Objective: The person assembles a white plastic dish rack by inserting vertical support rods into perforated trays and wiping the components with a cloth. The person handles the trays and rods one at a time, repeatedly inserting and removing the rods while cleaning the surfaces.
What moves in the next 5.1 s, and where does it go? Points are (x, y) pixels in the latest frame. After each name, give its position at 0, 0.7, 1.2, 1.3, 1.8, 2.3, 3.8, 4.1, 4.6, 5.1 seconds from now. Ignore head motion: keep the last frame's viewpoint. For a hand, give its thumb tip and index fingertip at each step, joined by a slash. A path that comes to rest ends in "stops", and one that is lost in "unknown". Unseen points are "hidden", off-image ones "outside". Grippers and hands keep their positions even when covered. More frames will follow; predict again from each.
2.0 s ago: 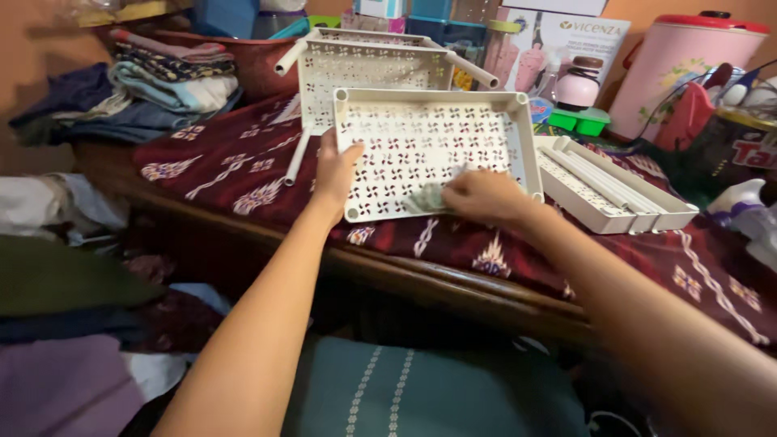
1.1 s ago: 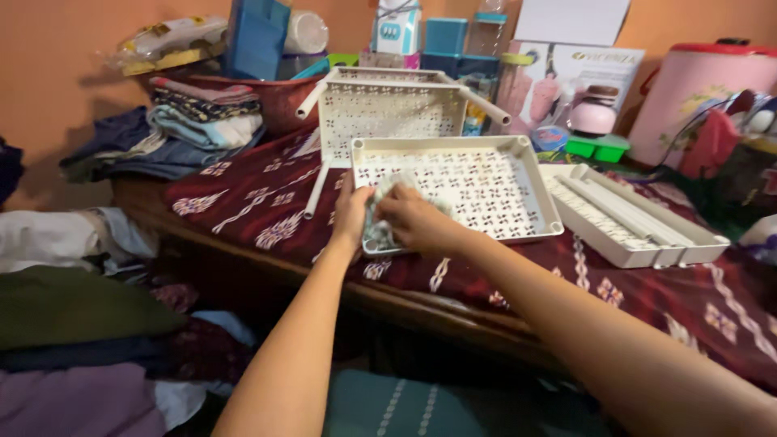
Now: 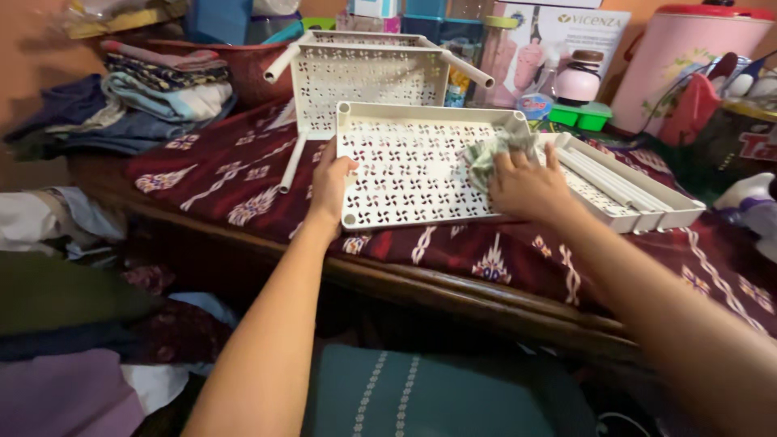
white perforated plastic tray: (435, 165) (415, 169) (380, 158) (379, 150) (387, 128) (459, 122) (466, 132) (463, 144) (469, 132) (464, 136)
pale green checked cloth: (500, 160) (488, 183) (528, 209) stops
white two-tier rack with rods: (370, 80) (370, 80) (370, 80) (370, 80) (314, 51) (355, 80) (340, 71) (354, 65) (369, 55) (338, 93)
left hand: (352, 166)/(356, 133) (324, 164)/(331, 141) (252, 149)/(242, 103) (257, 138)/(243, 100) (239, 65)/(281, 79) (376, 76)/(396, 87) (368, 82)/(377, 96) (358, 71)/(367, 82) (357, 73)/(361, 91) (335, 152)/(340, 164)
right hand: (496, 179)/(503, 155) (483, 150)/(475, 169) (384, 137)/(390, 54) (377, 101)/(363, 68) (382, 82)/(352, 67) (496, 108)/(478, 57) (368, 110)/(362, 70) (360, 102)/(350, 88) (358, 99)/(362, 84) (388, 129)/(411, 130)

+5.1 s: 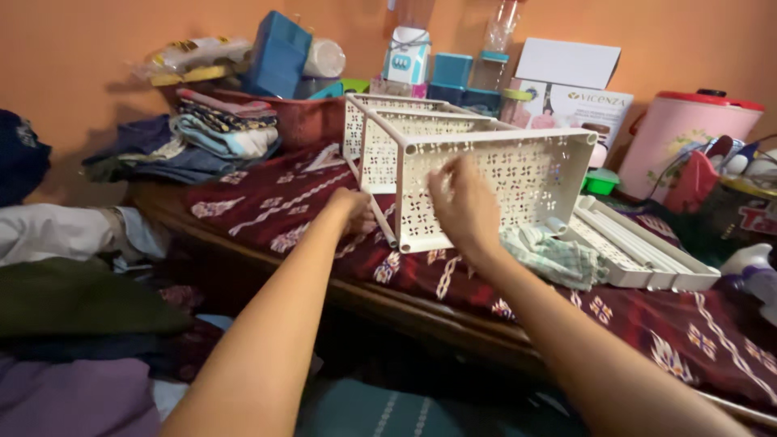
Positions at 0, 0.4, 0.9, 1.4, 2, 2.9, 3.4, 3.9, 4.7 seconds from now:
white perforated plastic tray: (490, 188) (509, 167) (525, 164) (509, 166) (522, 165) (507, 167) (495, 169) (368, 164) (361, 171)
white two-tier rack with rods: (391, 143) (388, 139) (404, 137) (396, 137) (402, 134) (395, 135) (388, 136) (398, 105) (399, 109)
left hand: (374, 193)/(377, 203) (397, 204)/(400, 208) (415, 193)/(426, 194) (406, 193)/(417, 192) (413, 196)/(428, 195) (408, 195)/(418, 197) (401, 197)/(417, 199) (290, 165)/(280, 184) (456, 160)/(445, 129)
right hand: (431, 176)/(449, 178) (406, 210)/(417, 211) (444, 199)/(443, 192) (433, 224)/(435, 203) (432, 225)/(437, 194) (432, 221)/(431, 204) (412, 230)/(421, 213) (492, 218)/(501, 210) (472, 141)/(465, 135)

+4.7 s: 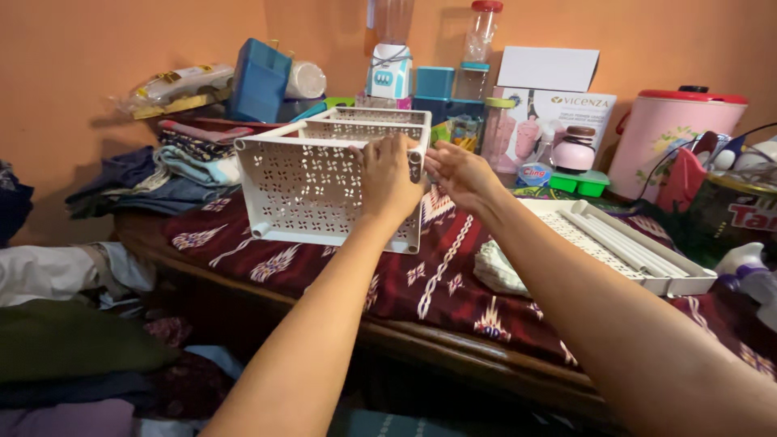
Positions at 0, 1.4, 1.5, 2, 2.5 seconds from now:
white perforated plastic tray: (330, 192) (327, 188) (327, 186) (321, 188) (313, 189)
left hand: (424, 176)/(409, 146) (422, 173)/(401, 145) (423, 168)/(402, 143) (414, 151)/(398, 137) (398, 146)/(389, 131)
right hand: (444, 153)/(437, 148) (421, 136)/(410, 151) (418, 140)/(407, 150) (423, 129)/(393, 140) (393, 139)/(378, 142)

